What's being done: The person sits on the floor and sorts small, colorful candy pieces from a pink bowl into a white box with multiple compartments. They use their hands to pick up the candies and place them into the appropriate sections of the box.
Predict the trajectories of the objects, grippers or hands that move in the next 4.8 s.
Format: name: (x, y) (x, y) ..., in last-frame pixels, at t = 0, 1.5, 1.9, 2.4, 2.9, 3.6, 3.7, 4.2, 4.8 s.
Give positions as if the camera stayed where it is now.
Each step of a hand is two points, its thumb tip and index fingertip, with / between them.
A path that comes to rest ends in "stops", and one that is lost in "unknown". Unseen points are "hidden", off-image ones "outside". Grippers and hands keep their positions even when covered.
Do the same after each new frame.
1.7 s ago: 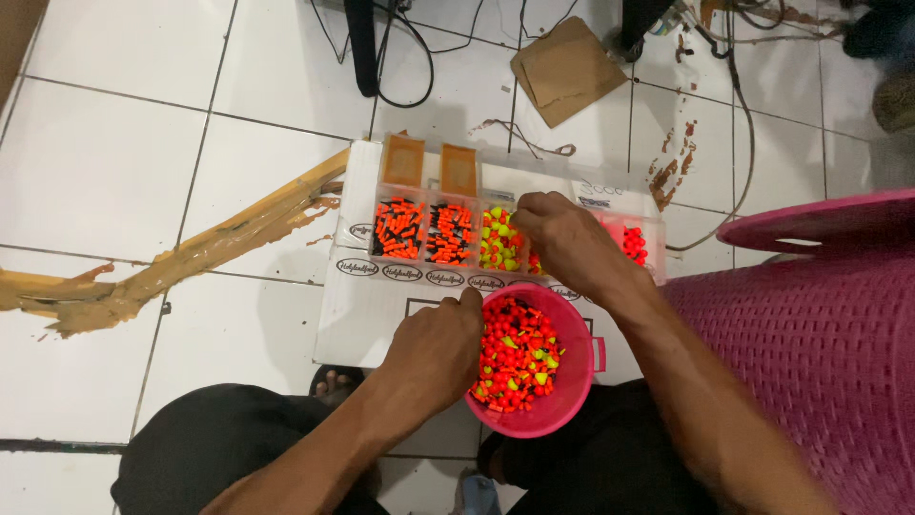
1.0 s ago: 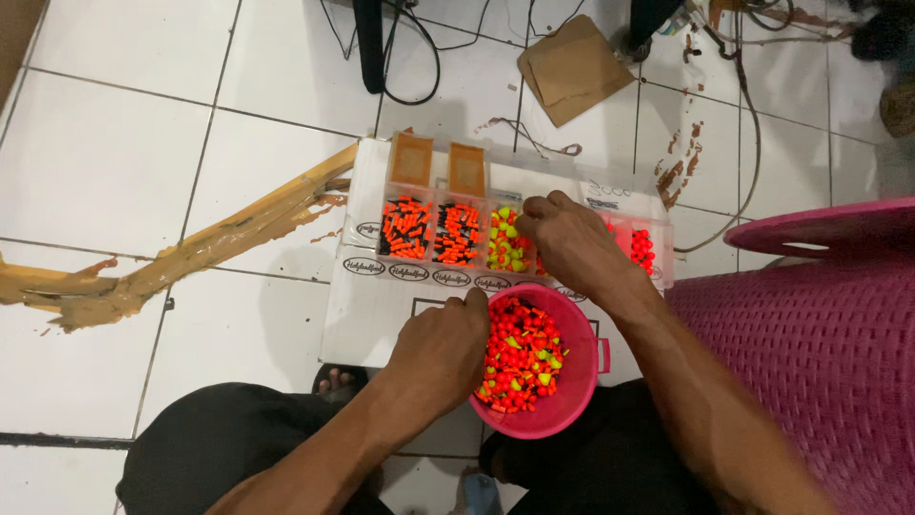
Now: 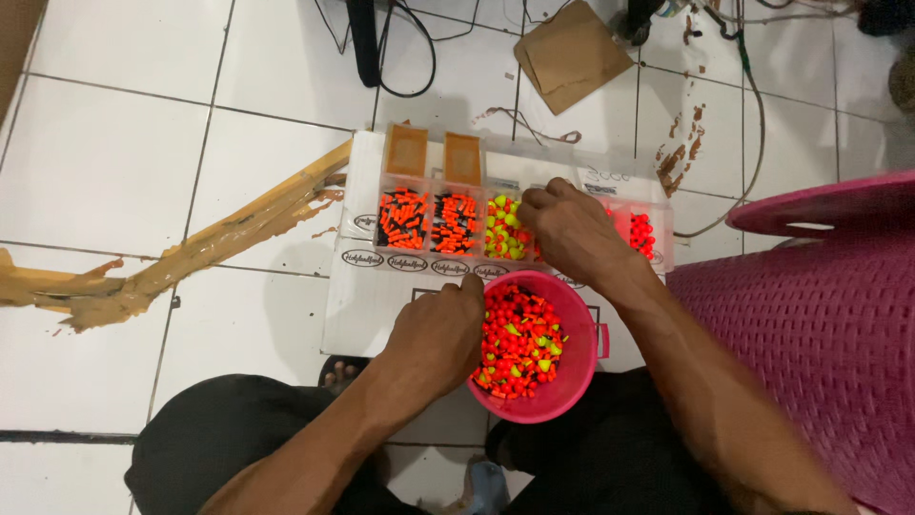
pink bowl of candies: (530, 346) (531, 329) (531, 329) (533, 333) (524, 341) (519, 343) (517, 343) (518, 342) (527, 325)
yellow and red candy piece: hidden hidden hidden hidden (561, 288) (553, 240) (553, 236) hidden hidden
left hand: (459, 332)/(465, 306) (467, 311)/(464, 289) (469, 313)/(465, 290) (468, 322)/(463, 299) (449, 334)/(454, 314) (448, 327)/(452, 317) (447, 329)/(451, 319) (453, 325)/(450, 312) (463, 311)/(456, 297)
right hand: (541, 223)/(531, 226) (530, 328)/(521, 323) (520, 317)/(512, 313) (516, 333)/(507, 323) (558, 302)/(556, 294) (563, 247)/(572, 253) (558, 242)/(571, 248) (551, 252)/(552, 255) (520, 330)/(511, 320)

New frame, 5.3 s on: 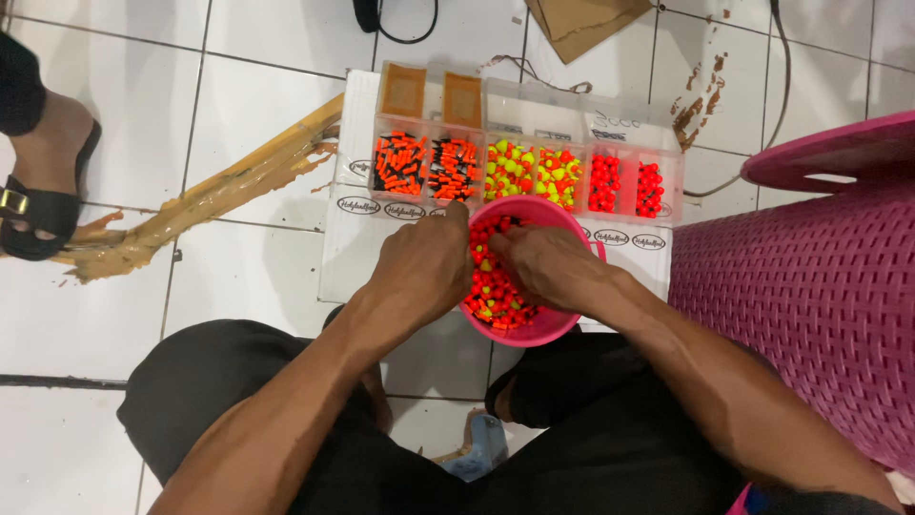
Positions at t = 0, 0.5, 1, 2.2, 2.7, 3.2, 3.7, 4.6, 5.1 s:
pink bowl of candies: (525, 270) (523, 271) (529, 273) (512, 284) (511, 283) (519, 275) stops
yellow and red candy piece: hidden hidden hidden hidden hidden hidden hidden (524, 226) (570, 162)
left hand: (455, 254)/(452, 236) (449, 254)/(452, 233) (454, 262)/(466, 238) (446, 280)/(461, 222) (442, 273)/(460, 229) (447, 264)/(459, 235) (452, 257)/(463, 218) (451, 256)/(465, 233) (454, 260)/(466, 224)
right hand: (515, 273)/(505, 258) (506, 247)/(502, 254) (481, 286)/(477, 274) (595, 185)/(597, 191) (601, 198)/(590, 206) (580, 173)/(571, 165) (500, 275)/(496, 268) (526, 237)/(517, 224) (577, 172)/(588, 174)

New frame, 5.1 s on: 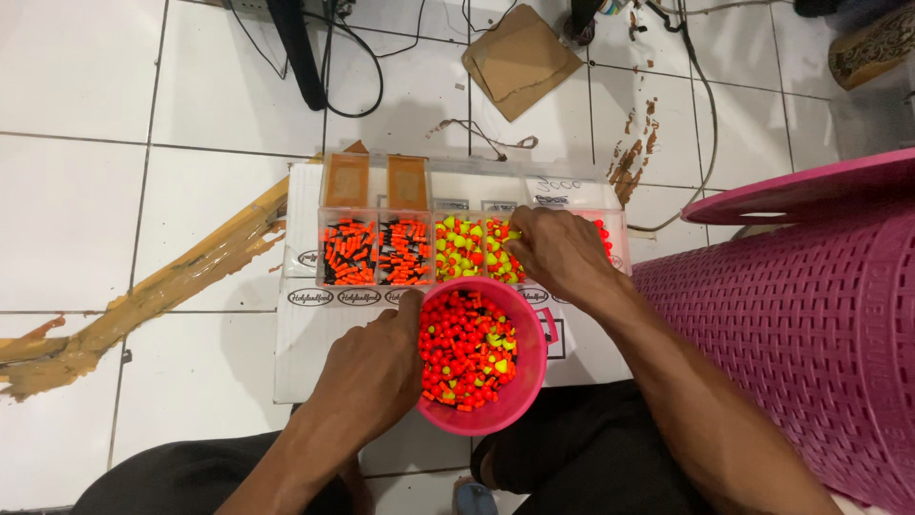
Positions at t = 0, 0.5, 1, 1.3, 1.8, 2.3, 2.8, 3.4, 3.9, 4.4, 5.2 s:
right hand: (520, 246)/(531, 246) (525, 243)/(529, 255) (511, 233)/(510, 230) (482, 333)/(471, 319) (485, 344)/(474, 329) (470, 332)/(462, 326) (457, 334)/(457, 329) (453, 353)/(451, 340) (588, 248)/(590, 246) (584, 243)/(592, 256) (568, 233)/(583, 257)

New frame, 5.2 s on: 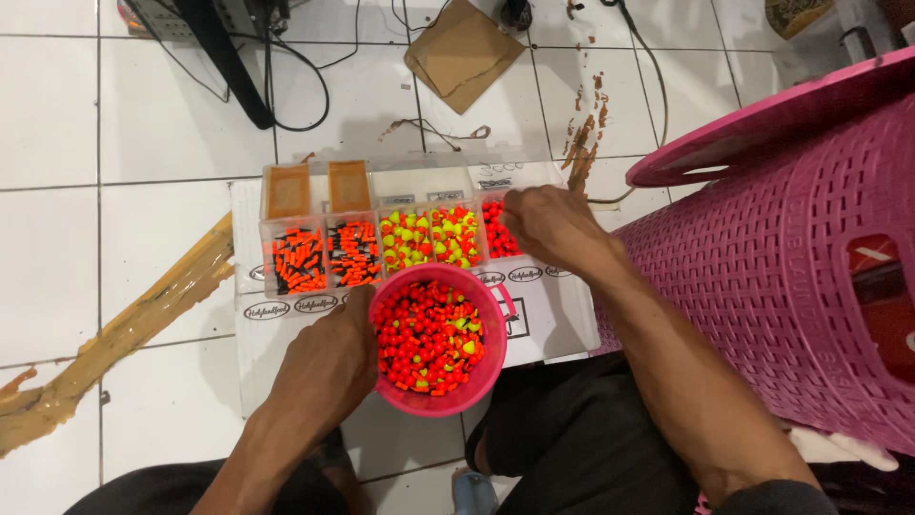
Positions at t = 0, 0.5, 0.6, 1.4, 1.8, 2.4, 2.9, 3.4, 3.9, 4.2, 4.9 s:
right hand: (508, 209)/(526, 230) (431, 306)/(418, 301) (426, 312)/(417, 310) (416, 317)/(415, 313) (420, 328)/(404, 319) (524, 229)/(526, 220) (516, 241)/(512, 238) (472, 230)/(466, 233) (411, 318)/(412, 309) (408, 316)/(405, 312) (407, 332)/(396, 320)

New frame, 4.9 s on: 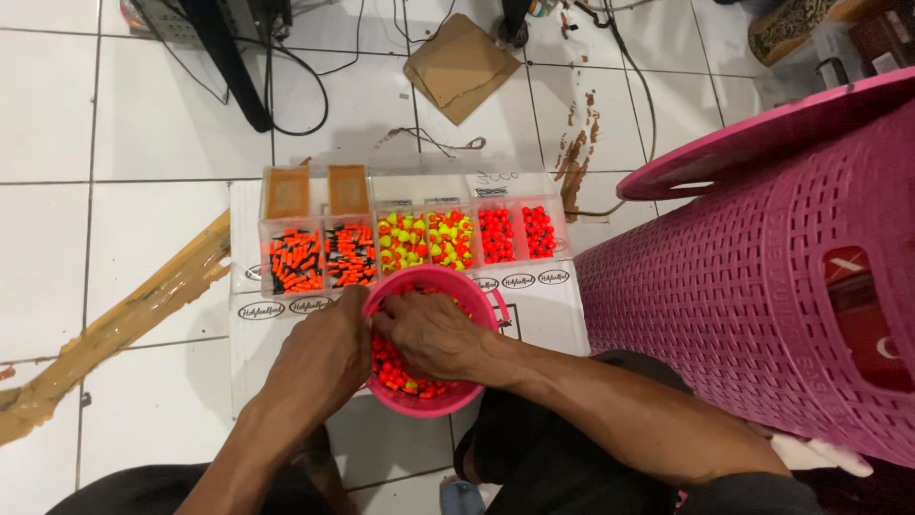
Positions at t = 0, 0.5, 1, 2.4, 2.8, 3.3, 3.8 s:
right hand: (398, 339)/(387, 327) (405, 342)/(401, 331) (505, 221)/(512, 235) (507, 228)/(498, 225) (419, 300)/(400, 294) (396, 332)/(392, 328) (400, 334)/(400, 333)

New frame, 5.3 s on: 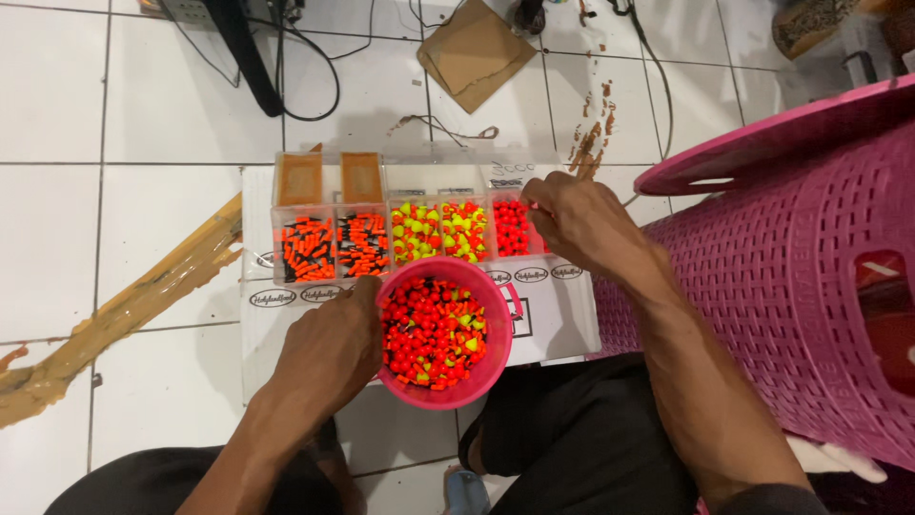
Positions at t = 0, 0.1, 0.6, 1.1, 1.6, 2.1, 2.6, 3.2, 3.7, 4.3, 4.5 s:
right hand: (536, 216)/(541, 215) (543, 228)/(539, 227) (540, 216)/(533, 218) (518, 242)/(509, 243) (428, 325)/(412, 316) (412, 326)/(405, 325) (429, 343)/(414, 334) (526, 229)/(528, 228) (530, 224)/(516, 221) (475, 226)/(478, 231) (429, 327)/(413, 310)

